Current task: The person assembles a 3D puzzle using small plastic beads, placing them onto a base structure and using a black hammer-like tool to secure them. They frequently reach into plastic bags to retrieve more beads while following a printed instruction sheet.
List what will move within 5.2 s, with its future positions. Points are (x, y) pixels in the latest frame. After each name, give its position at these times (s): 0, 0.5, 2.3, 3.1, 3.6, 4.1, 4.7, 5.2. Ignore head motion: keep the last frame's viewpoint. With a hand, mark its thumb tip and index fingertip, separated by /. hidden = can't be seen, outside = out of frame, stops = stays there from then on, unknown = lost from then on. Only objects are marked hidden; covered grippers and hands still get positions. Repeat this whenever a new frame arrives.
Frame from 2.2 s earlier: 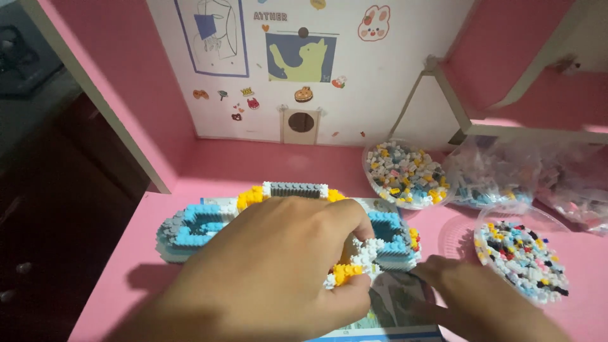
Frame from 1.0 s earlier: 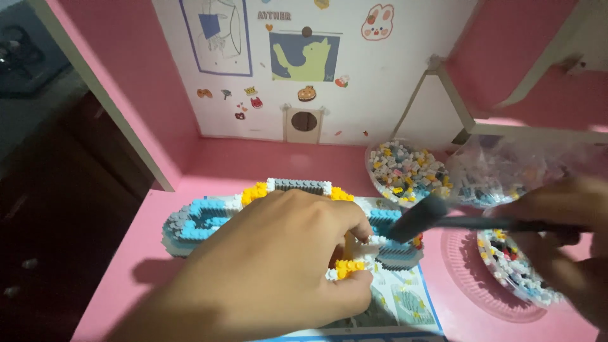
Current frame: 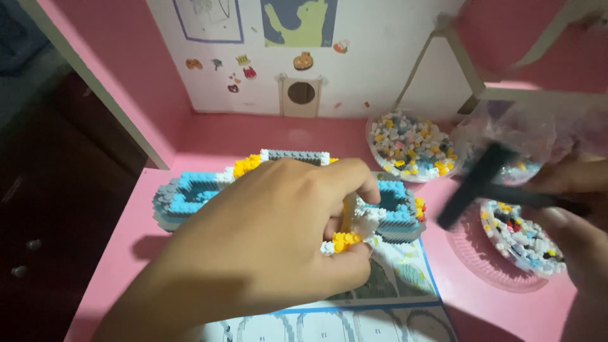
multicolored bead-block figure: (291, 204) (283, 193) hidden hidden (308, 205) (295, 204) stops
small black hammer: (513, 195) (431, 237) hidden (422, 235) stops
left hand: (351, 251)/(362, 217) (333, 262)/(320, 248) unknown
right hand: (531, 210)/(531, 188) (455, 236)/(450, 238) (424, 249)/(414, 252) (540, 217)/(537, 219) (594, 161)/(583, 150) (509, 117)/(482, 110) (488, 144)/(464, 121) (500, 157)/(496, 140)

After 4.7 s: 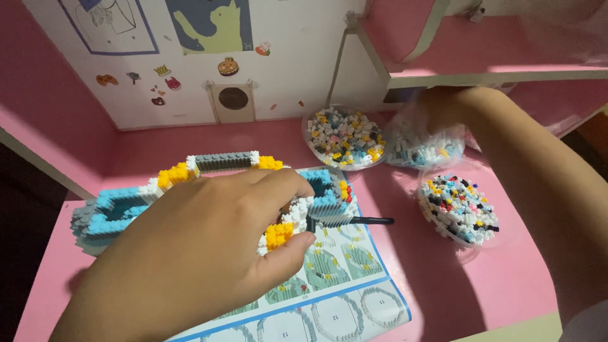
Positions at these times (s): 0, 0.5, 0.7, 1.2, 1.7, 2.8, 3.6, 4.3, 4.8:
multicolored bead-block figure: (219, 211) (219, 211) (222, 213) (225, 212) (232, 224) (228, 218) (229, 216) (236, 202) (233, 205)
small black hammer: (359, 220) (359, 220) (359, 220) (359, 220) (359, 220) (359, 220) (359, 220) (359, 220) (400, 241)
small light blue bead: hidden hidden hidden (458, 149) (354, 208) (328, 217) hidden hidden hidden
left hand: (300, 240)/(290, 216) (304, 241)/(295, 206) (308, 241)/(298, 206) (303, 234)/(282, 227) (316, 256)/(299, 243) (315, 256)/(299, 251) (315, 246)/(300, 246) (307, 218)/(310, 201) (310, 213)/(307, 207)
right hand: (406, 129)/(384, 110) (420, 138)/(415, 124) (428, 135)/(423, 124) (437, 146)/(443, 142) (342, 234)/(365, 220) (342, 231)/(340, 218) (343, 219)/(348, 223) (372, 221)/(372, 207) (430, 237)/(424, 231)

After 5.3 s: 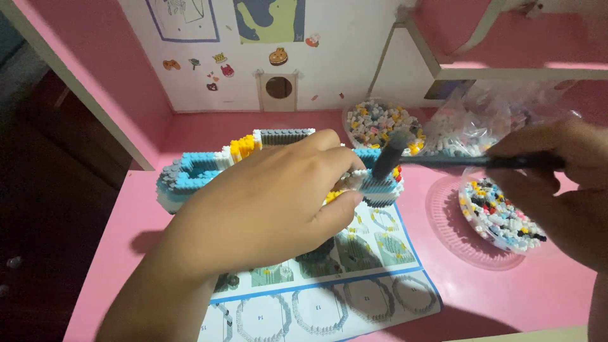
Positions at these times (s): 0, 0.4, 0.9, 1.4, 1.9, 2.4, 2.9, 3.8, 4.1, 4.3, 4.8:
multicolored bead-block figure: (281, 182) (281, 183) (285, 182) (295, 164) (290, 152) (299, 153) (298, 166) (283, 167) (281, 175) (285, 169) (286, 168)
small black hammer: (456, 161) (458, 161) (495, 122) (414, 148) (427, 138) (432, 138) (408, 146) (395, 201) (396, 198) (398, 194) (392, 199)
left hand: (353, 189)/(329, 202) (354, 190)/(335, 194) (358, 199)/(324, 199) (350, 151)/(341, 142) (340, 158)/(330, 95) (344, 132)/(338, 109) (329, 197)/(337, 140) (340, 216)/(341, 170) (335, 220)/(333, 182) (340, 217)/(335, 184) (346, 219)/(334, 200)
right hand: (506, 165)/(509, 143) (494, 170)/(497, 153) (516, 153)/(532, 135) (417, 170)/(410, 179) (420, 163)/(411, 173) (423, 162)/(419, 175) (416, 168)/(418, 175) (375, 219)/(396, 213) (398, 218)/(397, 212) (395, 213)/(391, 210) (397, 193)/(395, 192)

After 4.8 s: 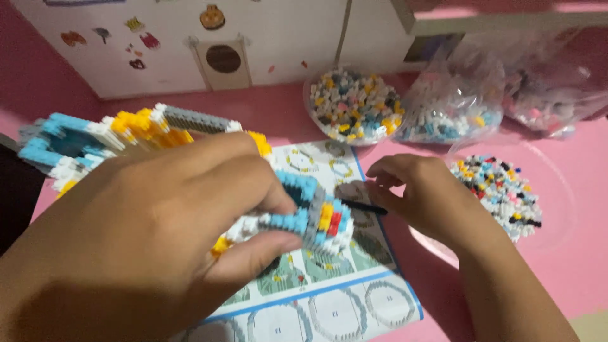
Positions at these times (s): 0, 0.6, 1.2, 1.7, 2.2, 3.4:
multicolored bead-block figure: (190, 190) (192, 191) (189, 191) (184, 194) stops
left hand: (284, 257)/(270, 226) (285, 254)/(271, 231) (289, 255)/(267, 229) (292, 248)/(269, 225) (293, 248)/(258, 226) (297, 245)/(258, 227)
right hand: (371, 187)/(370, 185) (362, 194)/(371, 198) (455, 146)/(446, 112) (465, 80)/(448, 75) (476, 97)/(469, 102) (463, 109)/(448, 99)

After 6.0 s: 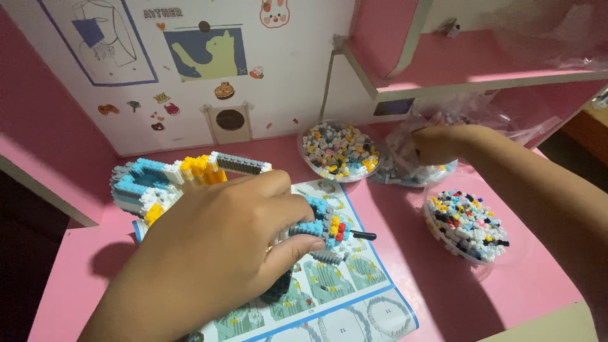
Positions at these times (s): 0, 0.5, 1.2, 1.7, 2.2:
right hand: (431, 138)/(428, 130) (436, 130)/(442, 126) (440, 136)/(443, 140) (443, 134)/(441, 140) (441, 131)/(435, 137)

